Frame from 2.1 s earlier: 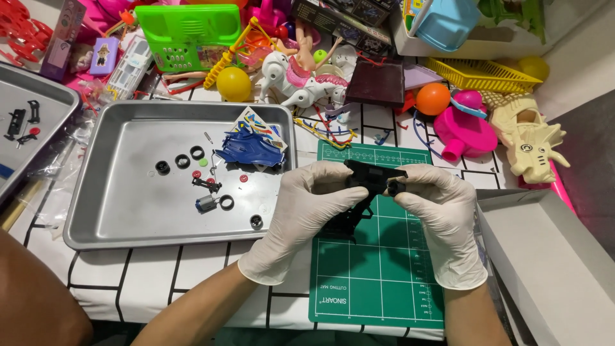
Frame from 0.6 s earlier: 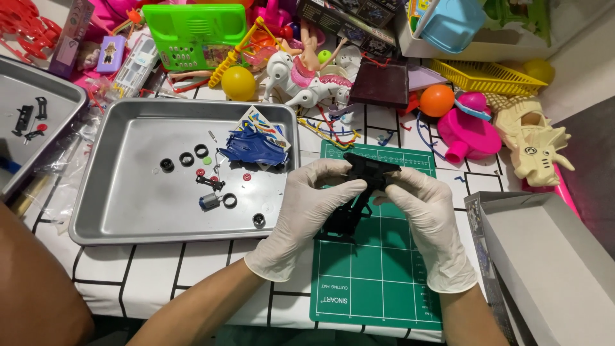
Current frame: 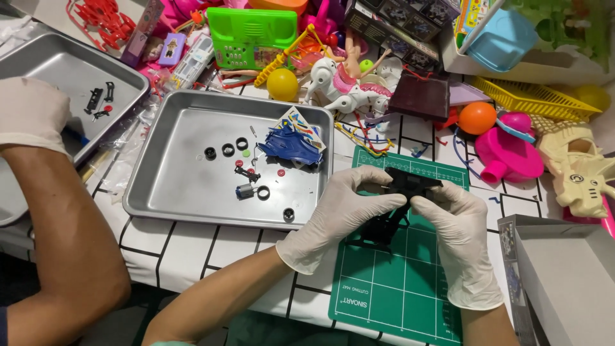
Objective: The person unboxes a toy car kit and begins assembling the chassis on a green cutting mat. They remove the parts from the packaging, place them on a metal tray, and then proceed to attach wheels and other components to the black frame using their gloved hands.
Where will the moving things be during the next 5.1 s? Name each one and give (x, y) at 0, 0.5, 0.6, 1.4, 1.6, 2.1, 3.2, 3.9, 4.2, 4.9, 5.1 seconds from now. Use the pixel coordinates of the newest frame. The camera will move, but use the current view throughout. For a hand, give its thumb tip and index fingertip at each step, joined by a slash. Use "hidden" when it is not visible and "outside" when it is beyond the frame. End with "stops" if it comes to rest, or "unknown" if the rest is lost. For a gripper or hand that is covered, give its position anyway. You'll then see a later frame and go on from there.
black toy car chassis: (399, 206) (408, 202) (407, 201) (423, 201) (434, 196) (425, 203) (430, 201) stops
black toy wheel hub: (210, 153) (210, 153) (210, 153) (416, 179) (493, 184) (443, 170) (453, 168) (453, 167) (444, 171) (433, 182) (435, 184)
left hand: (404, 199)/(391, 180) (279, 140)/(280, 119) (236, 141)/(235, 123) (377, 178)/(376, 146) (419, 180)/(434, 154) (409, 195)/(411, 165) (411, 186)/(415, 166) (411, 186)/(415, 165) (404, 184)/(408, 169) (407, 190)/(406, 181) (407, 193)/(405, 182)
right hand: (411, 200)/(419, 186) (430, 193)/(435, 186) (428, 192)/(435, 183) (444, 190)/(455, 172) (458, 191)/(472, 173) (438, 200)/(455, 182) (442, 201)/(455, 186) (440, 200)/(454, 184) (442, 200)/(455, 184) (448, 194)/(456, 177) (449, 189)/(455, 170)

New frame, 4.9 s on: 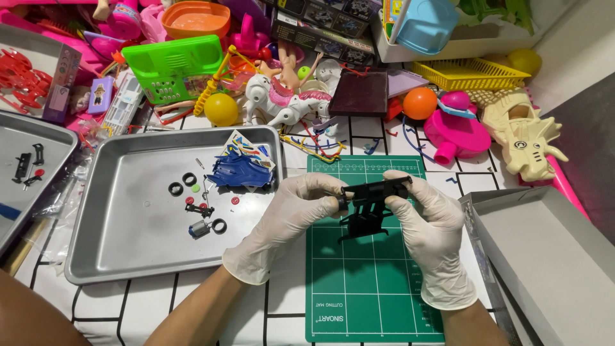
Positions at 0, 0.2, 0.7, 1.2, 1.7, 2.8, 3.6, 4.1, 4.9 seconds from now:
black toy car chassis: (369, 206) (368, 203) (369, 202) (366, 203) (361, 204) (354, 200) (349, 197) (354, 187) (352, 193)
left hand: (348, 199)/(348, 188) (348, 202)/(348, 189) (351, 205)/(346, 193) (351, 203)/(344, 193) (347, 192)/(345, 180) (338, 190)/(336, 174) (335, 188)/(333, 174) (338, 185)/(336, 169) (329, 181)/(333, 197)
right hand: (388, 195)/(392, 176) (386, 191)/(389, 170) (387, 188)/(389, 169) (386, 192)/(388, 173) (384, 190)/(385, 172) (378, 191)/(378, 185) (375, 192)/(373, 183) (374, 192)/(373, 172) (368, 195)/(367, 182)

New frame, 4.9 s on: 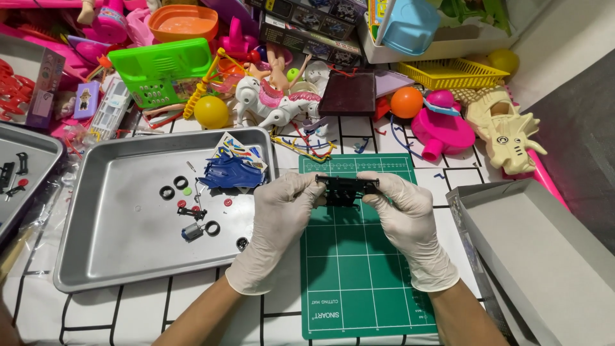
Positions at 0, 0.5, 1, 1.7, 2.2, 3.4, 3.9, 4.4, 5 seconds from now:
left hand: (321, 180)/(325, 195) (323, 183)/(326, 180) (324, 184)/(324, 170) (327, 187)/(327, 174) (325, 183)/(325, 172) (320, 180)/(323, 173) (321, 181)/(323, 173) (328, 185)/(330, 177) (327, 185)/(328, 173)
right hand: (359, 192)/(358, 179) (366, 190)/(360, 181) (373, 189)/(363, 197) (367, 188)/(366, 177) (368, 190)/(366, 188) (364, 192)/(364, 183) (363, 190)/(364, 184) (368, 187)/(369, 179) (365, 186)/(367, 178)

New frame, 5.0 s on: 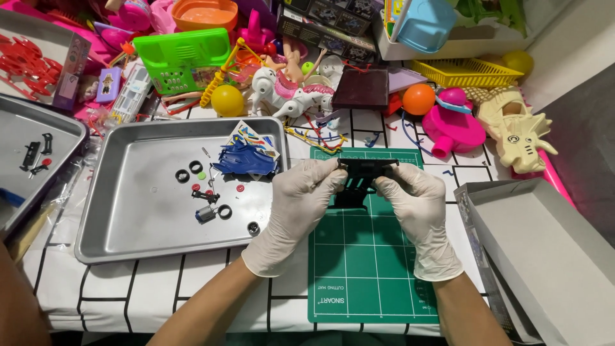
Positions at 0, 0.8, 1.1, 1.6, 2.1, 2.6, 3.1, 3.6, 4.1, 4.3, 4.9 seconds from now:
black toy car chassis: (358, 182) (353, 186) (358, 198) (368, 196) (364, 198) (373, 196) (367, 200) (366, 201) (364, 206) (363, 209) (365, 215)
black toy wheel: hidden (385, 178) (384, 173) (392, 170) (386, 171) (399, 168) (392, 172) (390, 175) (388, 178) stops
black rubber tire ring: (196, 167) (196, 167) (196, 167) (234, 166) (279, 165) (333, 164) (339, 170) (339, 174) (341, 180) (339, 185) (341, 192)
left hand: (340, 172)/(342, 161) (336, 165)/(340, 165) (340, 169)/(338, 170) (210, 139)/(213, 129) (201, 175)/(206, 162) (334, 170)/(336, 150) (340, 179)/(336, 156) (342, 179)/(340, 160) (342, 183)/(338, 168) (340, 187)/(335, 172) (342, 195)/(334, 182)
right hand: (376, 176)/(379, 169) (362, 188)/(376, 156) (366, 182)/(384, 143) (375, 175)/(389, 139) (371, 176)/(380, 143) (383, 174)/(395, 138) (376, 180)/(388, 143) (374, 183)/(384, 146) (379, 186)/(382, 153) (377, 187)/(378, 157) (373, 192)/(376, 163)

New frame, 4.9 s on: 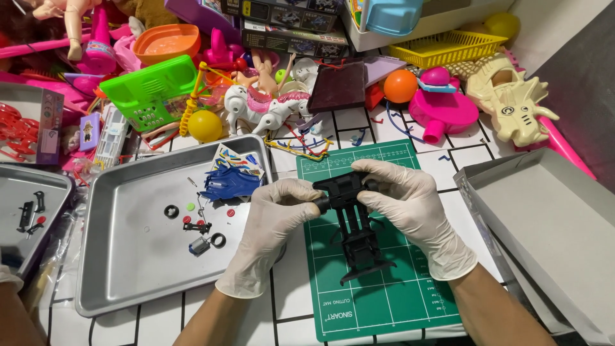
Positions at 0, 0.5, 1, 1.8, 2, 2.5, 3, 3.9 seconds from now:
black toy car chassis: (352, 223) (349, 219) (346, 211) (344, 205) stops
black rubber tire ring: (322, 204) (320, 202) (322, 193) (317, 190) (316, 191) (315, 188) stops
left hand: (325, 206)/(316, 193) (322, 198)/(320, 191) (323, 193)/(320, 179) (328, 198)/(319, 175) (328, 201)/(316, 177) (327, 196)/(312, 173) stops
right hand: (356, 197)/(355, 166) (357, 194)/(355, 167) (356, 188)/(356, 161) (356, 191)/(354, 164) (354, 192)/(354, 167) (354, 192)/(354, 167) (358, 184)/(358, 159) (355, 189)/(355, 161)

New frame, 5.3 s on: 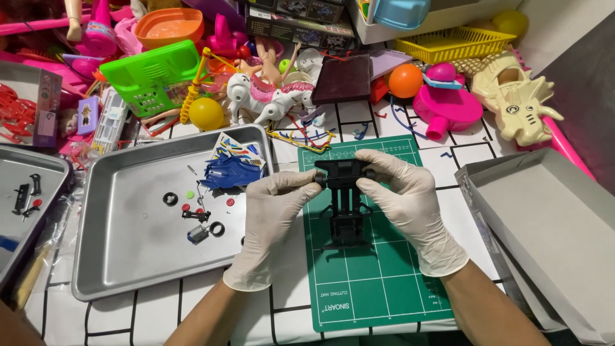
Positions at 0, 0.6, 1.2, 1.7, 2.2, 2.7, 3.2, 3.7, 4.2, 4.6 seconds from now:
black toy car chassis: (345, 201) (342, 202) (338, 191) (337, 201) (337, 190) (338, 195) (337, 200) (334, 195) (335, 208) (339, 209)
black toy wheel: (370, 175) (368, 178) (365, 173) (365, 174) (366, 176) (366, 178) (362, 181) (363, 188) (364, 195) (369, 192)
black rubber tire ring: (321, 179) (320, 182) (317, 176) (319, 192) (315, 178) (317, 177) (316, 181) (315, 176) (315, 182) (318, 185)
left hand: (325, 185)/(315, 171) (327, 188)/(316, 172) (318, 175)/(319, 165) (317, 180)/(321, 179) (314, 171)/(315, 159) (319, 186)/(308, 169) (321, 192)/(310, 176) (316, 180)/(311, 160) (320, 192)/(313, 171) (325, 194)/(319, 175)
right hand: (356, 183)/(357, 155) (357, 182)/(356, 158) (356, 180)/(358, 149) (354, 189)/(352, 172) (354, 179)/(355, 165) (349, 188)/(352, 170) (349, 189)/(351, 172) (354, 183)/(351, 165) (360, 200)/(357, 186) (366, 196)/(362, 186)

